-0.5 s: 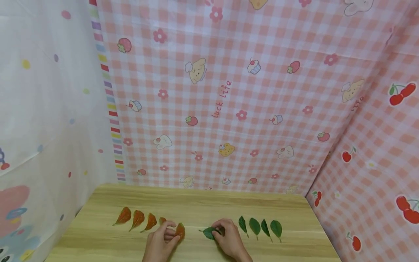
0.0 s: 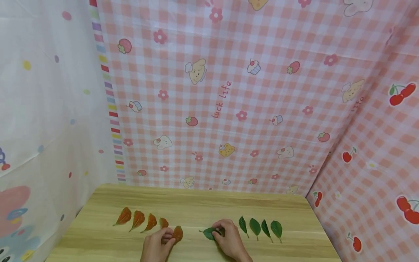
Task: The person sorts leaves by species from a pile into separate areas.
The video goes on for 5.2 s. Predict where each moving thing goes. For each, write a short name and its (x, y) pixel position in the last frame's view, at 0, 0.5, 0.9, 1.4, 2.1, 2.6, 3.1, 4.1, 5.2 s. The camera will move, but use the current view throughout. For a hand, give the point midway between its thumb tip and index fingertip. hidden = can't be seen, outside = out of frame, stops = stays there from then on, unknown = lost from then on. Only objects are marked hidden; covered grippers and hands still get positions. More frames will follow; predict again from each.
green leaf: (210, 233) (210, 233) (210, 233) (210, 233) (210, 232) (212, 228) (219, 227) (245, 225) (283, 230)
right hand: (210, 226) (210, 226) (210, 227) (211, 227) (211, 225) (213, 223) (218, 222) (242, 218) (282, 226)

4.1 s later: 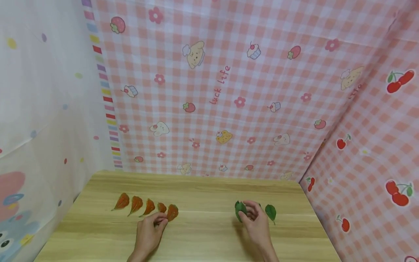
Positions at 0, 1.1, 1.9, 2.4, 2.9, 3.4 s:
green leaf: (241, 210) (276, 214) (283, 212) stops
right hand: (238, 204) (276, 211) (283, 208) stops

